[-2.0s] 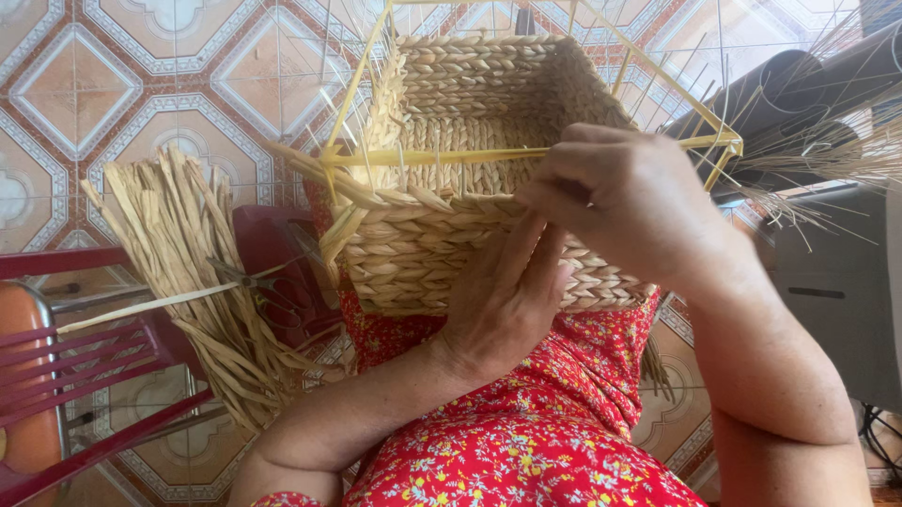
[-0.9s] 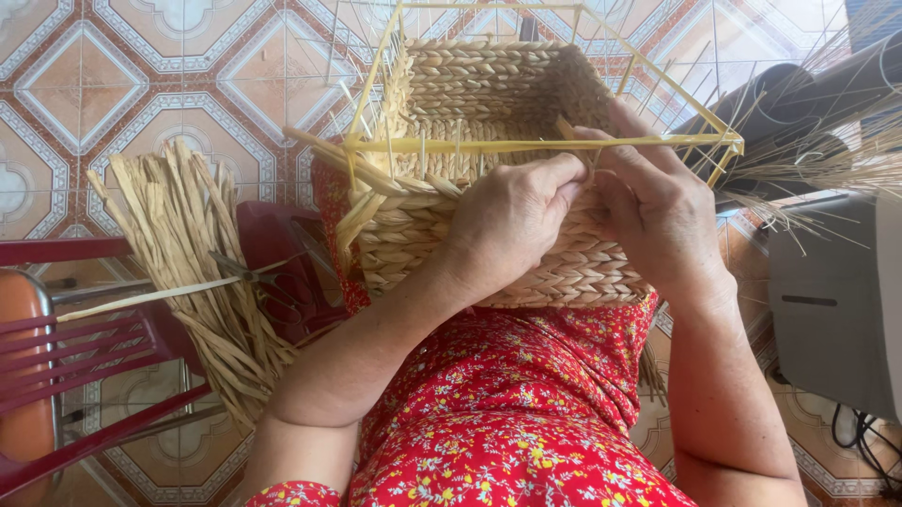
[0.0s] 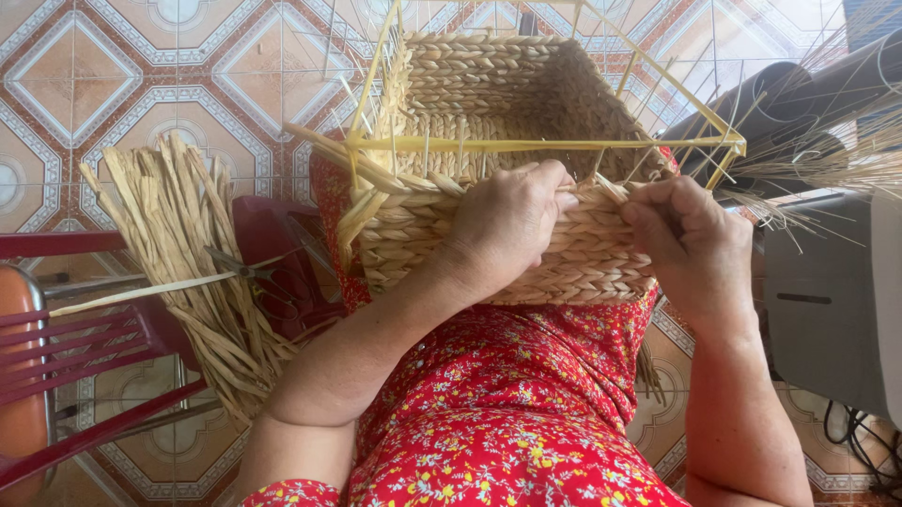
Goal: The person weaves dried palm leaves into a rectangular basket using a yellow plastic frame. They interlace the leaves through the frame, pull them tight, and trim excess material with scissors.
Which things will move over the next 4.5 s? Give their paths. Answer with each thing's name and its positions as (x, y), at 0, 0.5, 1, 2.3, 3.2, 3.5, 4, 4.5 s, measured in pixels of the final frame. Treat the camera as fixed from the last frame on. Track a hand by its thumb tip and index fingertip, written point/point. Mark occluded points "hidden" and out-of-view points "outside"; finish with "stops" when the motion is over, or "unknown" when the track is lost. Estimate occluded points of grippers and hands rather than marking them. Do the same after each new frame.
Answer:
woven basket with yellow frame: (510, 172) (508, 179) (456, 182) (426, 202) (429, 178) (429, 178) (446, 185) (424, 202)
long dried palm leaf strip: hidden hidden hidden hidden hidden (179, 311) outside (338, 253)
left hand: (573, 198)/(554, 200) (383, 177)/(367, 178) (324, 176)/(311, 142) (372, 278)/(347, 227) (176, 299)/(161, 309) (167, 303)/(162, 307) outside (343, 433)/(346, 425)
right hand: (633, 207)/(638, 202) (628, 234)/(644, 222) (485, 199)/(483, 188) (395, 181)/(396, 181) (463, 220)/(462, 222) (468, 221)/(464, 224) (424, 296)/(411, 283) (351, 315)/(352, 272)

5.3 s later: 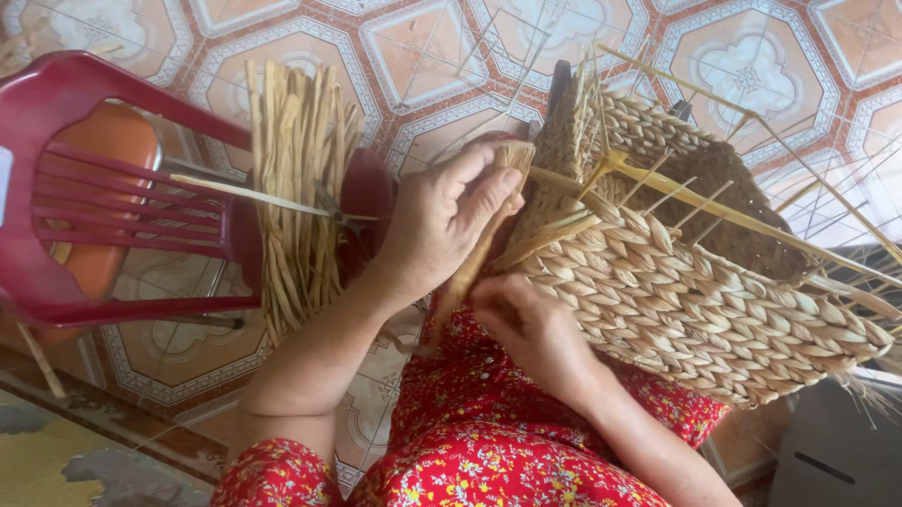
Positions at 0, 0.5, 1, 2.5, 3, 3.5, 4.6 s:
woven basket with yellow frame: (684, 232) (702, 244) (706, 242) (709, 244) (828, 254) (692, 225) (623, 207)
long dried palm leaf strip: (479, 246) (540, 203) (570, 186) (582, 196) (577, 189) (734, 387) (642, 281)
left hand: (509, 174)/(525, 151) (550, 215)/(574, 178) (569, 203)/(576, 190) (568, 204)/(563, 202) (556, 163)/(571, 168) (495, 93)/(477, 62) (620, 203)/(632, 207)
right hand: (485, 314)/(488, 293) (604, 207)/(620, 196) (605, 210)/(627, 203) (608, 227)/(616, 223) (721, 218)/(726, 222) outside (808, 249)/(823, 246)

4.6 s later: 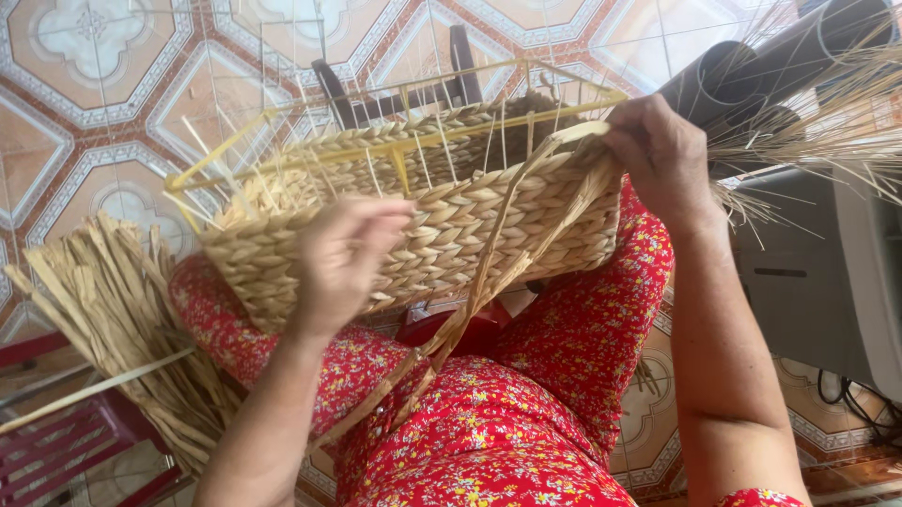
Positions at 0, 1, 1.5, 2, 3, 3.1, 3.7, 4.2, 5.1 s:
long dried palm leaf strip: (493, 246) (505, 248) (496, 185) (552, 169) (401, 191) (394, 156) (485, 235) (387, 184) (329, 256)
left hand: (391, 218)/(404, 215) (621, 212)/(618, 198) (496, 206)/(485, 181) (540, 186)/(550, 174) (577, 151)/(584, 158) (577, 140)/(591, 152) (582, 157)/(574, 156) (539, 159)/(526, 122) (514, 163)/(513, 165)
right hand: (610, 127)/(620, 117) (614, 141)/(613, 139) (606, 134)/(606, 137) (599, 176)/(591, 143) (586, 170)/(591, 138) (582, 164)/(588, 141) (607, 140)/(601, 128) (587, 153)/(581, 136) (570, 168)/(569, 149)

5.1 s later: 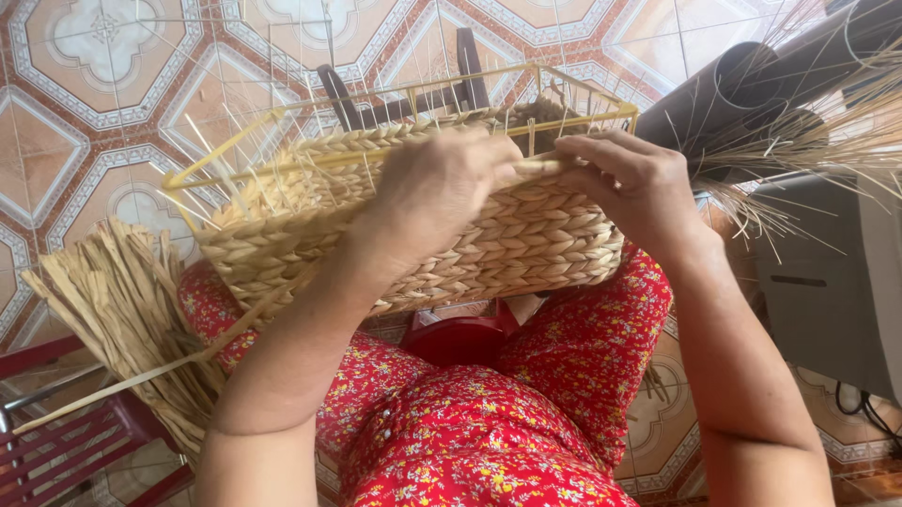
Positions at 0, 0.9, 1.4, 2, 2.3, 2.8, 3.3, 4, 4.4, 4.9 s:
long dried palm leaf strip: (331, 253) (367, 221) (397, 210) (319, 221) (343, 118) (469, 315) (345, 227) (341, 237) (294, 242) (429, 208)
left hand: (514, 163)/(513, 165) (544, 175)/(545, 151) (537, 206)/(518, 169) (519, 158)/(510, 153) (532, 173)/(519, 173) (556, 185)/(556, 150) (448, 189)/(436, 213) (487, 191)/(493, 175) (501, 180)/(476, 169) (527, 144)/(529, 148)
right hand: (571, 168)/(569, 149) (560, 154)/(553, 140) (583, 126)/(583, 118) (539, 168)/(541, 143) (551, 143)/(561, 134) (561, 142)/(557, 138) (553, 152)/(555, 143) (567, 126)/(560, 117) (521, 157)/(526, 142) (546, 147)/(548, 143)

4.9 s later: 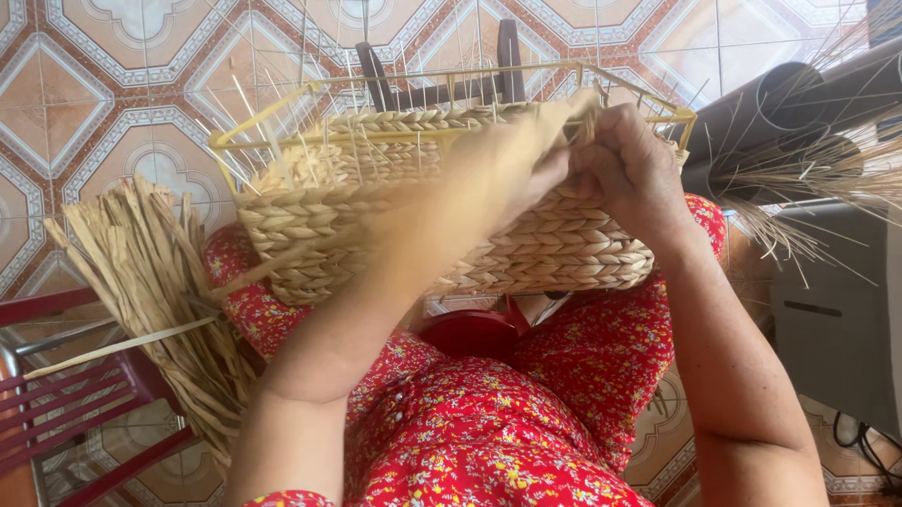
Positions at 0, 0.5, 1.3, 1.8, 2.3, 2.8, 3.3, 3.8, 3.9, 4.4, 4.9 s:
long dried palm leaf strip: (458, 197) (348, 281) (347, 167) (443, 162) (382, 191) (365, 217) (306, 218) (365, 244) (359, 287) (448, 177) (323, 215)
left hand: (565, 141)/(566, 146) (467, 181)/(447, 182) (545, 189)/(518, 170) (543, 136)/(543, 146) (484, 187)/(457, 149) (479, 211)/(472, 186) (461, 158)/(448, 147) (524, 154)/(514, 168) (529, 176)/(521, 183) (435, 183)/(425, 188) (462, 177)/(451, 176)
right hand: (584, 146)/(587, 142) (568, 141)/(576, 136) (541, 158)/(552, 142) (564, 153)/(564, 137) (537, 159)/(527, 142) (536, 146)/(545, 139) (508, 159)/(510, 149) (534, 144)/(532, 135) (525, 147)/(519, 139) (513, 145)/(524, 140) (494, 181)/(490, 156)

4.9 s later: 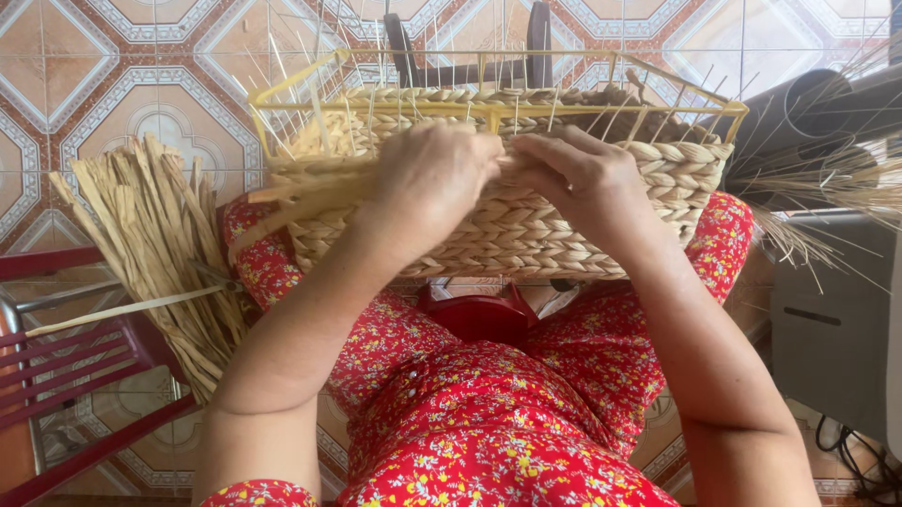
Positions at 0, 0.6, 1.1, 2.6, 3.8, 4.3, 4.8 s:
woven basket with yellow frame: (496, 166) (502, 168) (502, 165) (501, 166) (509, 164) (523, 164) (528, 160)
long dried palm leaf strip: (352, 190) (334, 103) (309, 191) (591, 55) (475, 160) (403, 162) (493, 158)
left hand: (496, 165)/(484, 163) (540, 145)/(526, 162) (464, 195)/(438, 198) (500, 139)/(493, 143) (458, 170)/(463, 197) (385, 161)/(393, 164) (495, 170)/(513, 132)
right hand: (531, 171)/(530, 145) (555, 136)/(554, 129) (533, 141)/(539, 137) (528, 160)/(508, 137) (672, 181)/(659, 175) (670, 179)/(657, 174) (552, 146)/(549, 114)

